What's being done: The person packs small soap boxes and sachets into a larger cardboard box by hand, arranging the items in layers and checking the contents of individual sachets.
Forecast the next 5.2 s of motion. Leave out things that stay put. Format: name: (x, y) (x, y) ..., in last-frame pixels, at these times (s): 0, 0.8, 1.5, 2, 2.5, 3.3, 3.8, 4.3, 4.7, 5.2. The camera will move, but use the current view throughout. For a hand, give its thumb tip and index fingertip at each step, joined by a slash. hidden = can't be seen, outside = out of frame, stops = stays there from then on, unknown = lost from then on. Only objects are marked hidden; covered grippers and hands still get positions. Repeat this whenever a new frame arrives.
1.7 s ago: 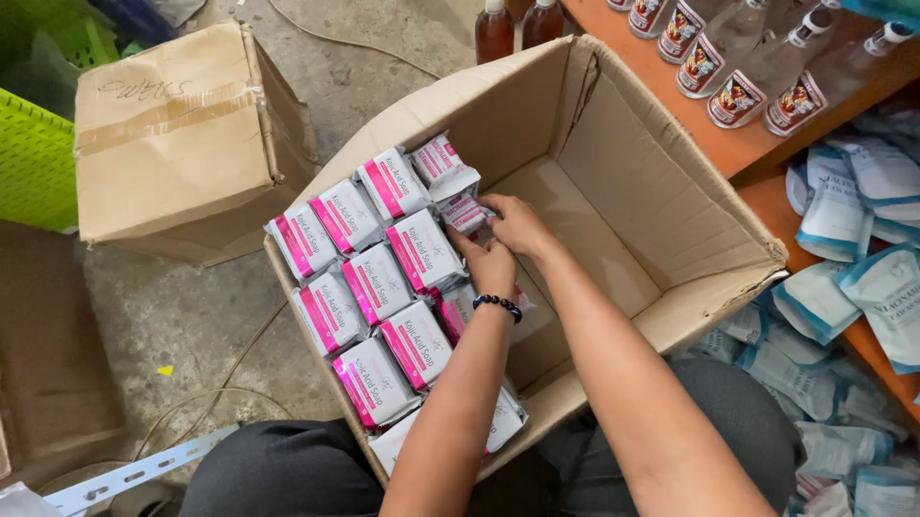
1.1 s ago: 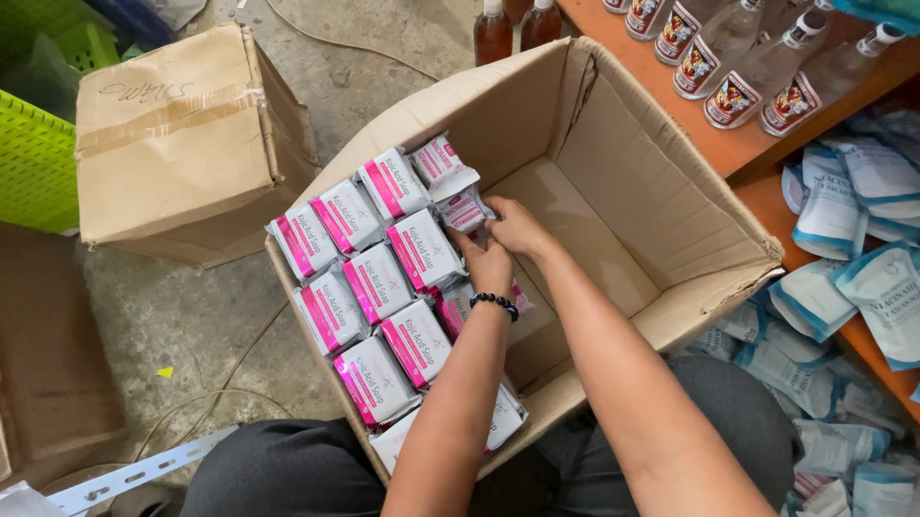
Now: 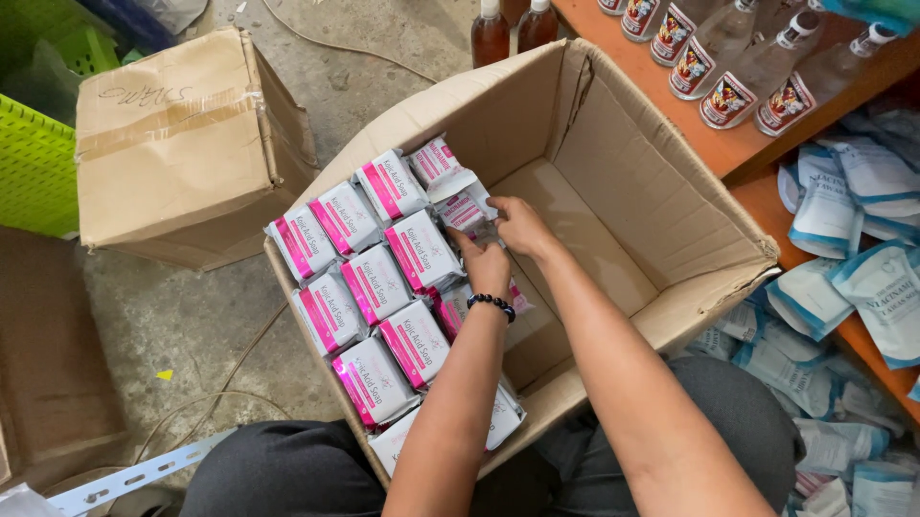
white and pink niacinamide sachet: hidden hidden hidden hidden hidden hidden hidden hidden (736, 508) outside
left hand: (490, 239)/(445, 225) (506, 235)/(482, 213) outside unknown
right hand: (498, 221)/(488, 201) (503, 219)/(490, 191) (602, 336)/(594, 296) outside outside (689, 490)/(684, 481) (663, 500)/(668, 474) (690, 507)/(703, 489) outside/(741, 516) outside

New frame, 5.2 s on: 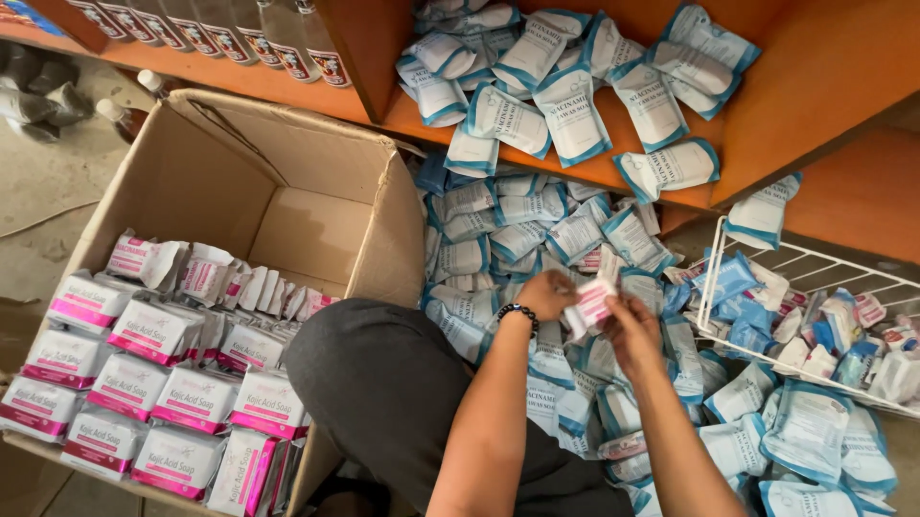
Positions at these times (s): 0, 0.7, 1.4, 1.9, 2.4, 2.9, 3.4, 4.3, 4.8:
white and pink niacinamide sachet: (591, 304) (385, 299) (71, 324) (78, 318) (79, 331) (73, 356) (72, 359) (86, 337) (74, 361)
left hand: (578, 300)/(571, 291) (363, 342)/(340, 290) (7, 368)/(30, 343) (46, 352)/(58, 343) (28, 355)/(50, 361) (7, 374)/(58, 372) outside/(51, 378) (61, 358)/(68, 351) (56, 361)/(33, 362)
right hand: (611, 301)/(610, 295) (415, 293)/(403, 255) (65, 283)/(88, 301) (66, 281)/(92, 302) (80, 293)/(95, 308) (62, 318)/(102, 352) (58, 317)/(99, 351) (85, 295)/(113, 311) (75, 356)/(33, 336)

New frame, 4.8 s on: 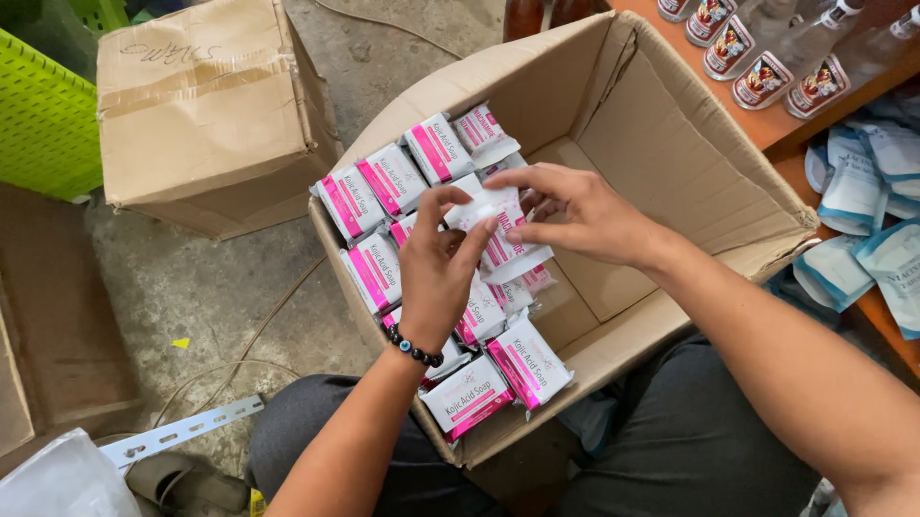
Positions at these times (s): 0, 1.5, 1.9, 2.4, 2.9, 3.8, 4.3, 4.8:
white and pink niacinamide sachet: (500, 233) (523, 183) (511, 182) (499, 184) stops
left hand: (490, 222)/(461, 199) (541, 214)/(511, 195) (530, 211)/(490, 185) (530, 204)/(487, 190) (525, 224)/(470, 208) (523, 218)/(469, 206) stops
right hand: (513, 233)/(493, 183) (558, 179)/(540, 165) (537, 181)/(524, 163) (526, 193)/(514, 166) (518, 191)/(510, 172) (527, 202)/(502, 173) (516, 203)/(496, 174) (523, 194)/(509, 164)

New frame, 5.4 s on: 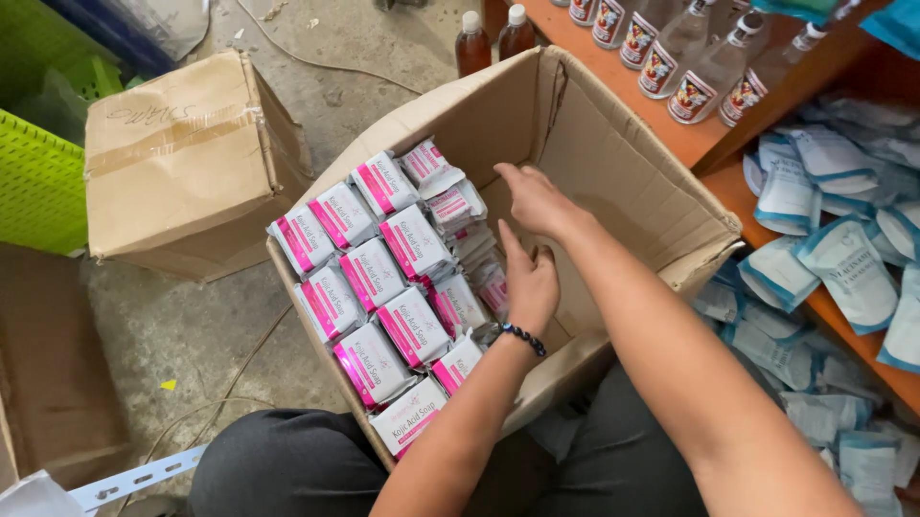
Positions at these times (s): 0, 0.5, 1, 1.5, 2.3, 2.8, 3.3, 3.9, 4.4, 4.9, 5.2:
white and pink niacinamide sachet: hidden hidden hidden hidden hidden hidden outside outside (616, 291) (467, 218) (452, 218)
left hand: (544, 250)/(494, 225) (593, 398)/(592, 344) outside outside (727, 482)/(709, 463) (729, 487)/(737, 464) (836, 506)/(825, 516) outside (584, 306)/(596, 261) (418, 212)/(431, 205) (417, 212)/(422, 208)
right hand: (519, 200)/(501, 166) (621, 256)/(602, 208) outside outside outside/(807, 492) (762, 500)/(825, 498) outside outside (659, 297)/(660, 257) (515, 200)/(496, 187) (489, 204)/(473, 185)

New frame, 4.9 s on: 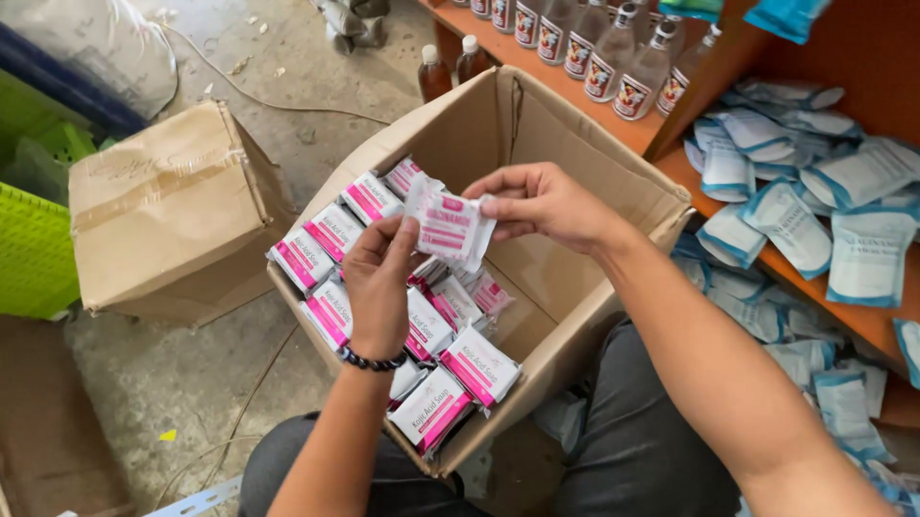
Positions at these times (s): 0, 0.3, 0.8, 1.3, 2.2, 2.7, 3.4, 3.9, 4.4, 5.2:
white and pink niacinamide sachet: (450, 224) (437, 226) (439, 251) (443, 244) (436, 240) (432, 234) (467, 222) (483, 253) (475, 237) (493, 224)
left hand: (407, 222)/(417, 216) (406, 223)/(410, 220) (417, 232)/(417, 228) (429, 240)/(426, 238) (427, 238)/(433, 235) (400, 235)/(415, 232) (436, 241)/(433, 250) (459, 244)/(469, 254) (470, 251)/(473, 240) (491, 243)/(461, 240)
right hand: (488, 203)/(471, 196) (467, 210)/(451, 196) (434, 230)/(432, 229) (448, 214)/(448, 227) (439, 220)/(446, 222) (459, 192)/(440, 203) (491, 187)/(483, 204) (483, 207)/(495, 228) (487, 197)/(485, 220) (505, 193)/(507, 205)

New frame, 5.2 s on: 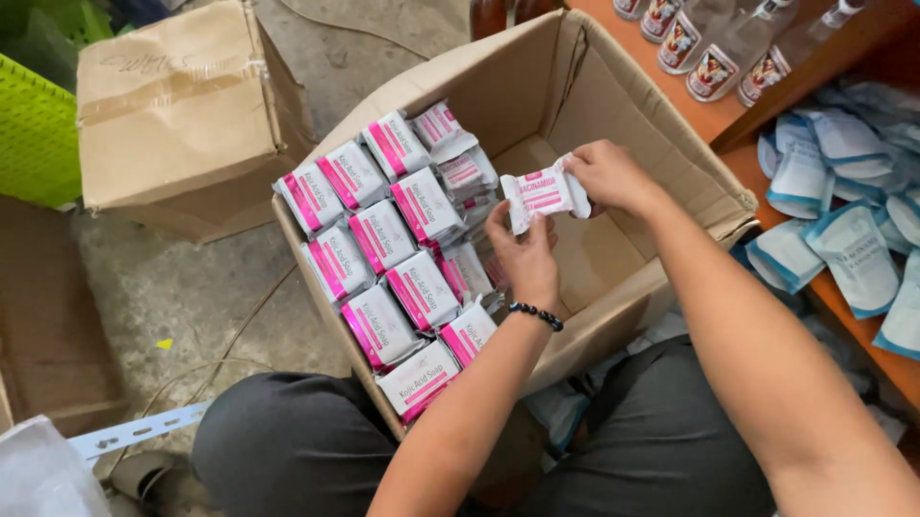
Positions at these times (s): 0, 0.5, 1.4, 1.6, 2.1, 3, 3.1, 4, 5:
white and pink niacinamide sachet: (545, 194) (496, 175) (468, 169) (465, 169) (459, 165) (453, 161) (454, 163) (455, 165) (474, 154)
left hand: (539, 215)/(505, 205) (505, 198)/(477, 180) (500, 189)/(454, 181) (497, 189)/(447, 186) (494, 192)/(443, 183) (498, 200)/(442, 189) (498, 200)/(442, 189) (494, 199)/(442, 190) (623, 280)/(596, 230)
right hand: (566, 161)/(564, 174) (525, 172)/(513, 167) (481, 174)/(492, 150) (474, 174)/(490, 155) (472, 172)/(480, 152) (477, 169)/(473, 159) (479, 168)/(475, 164) (485, 163)/(478, 160) (564, 136)/(562, 129)

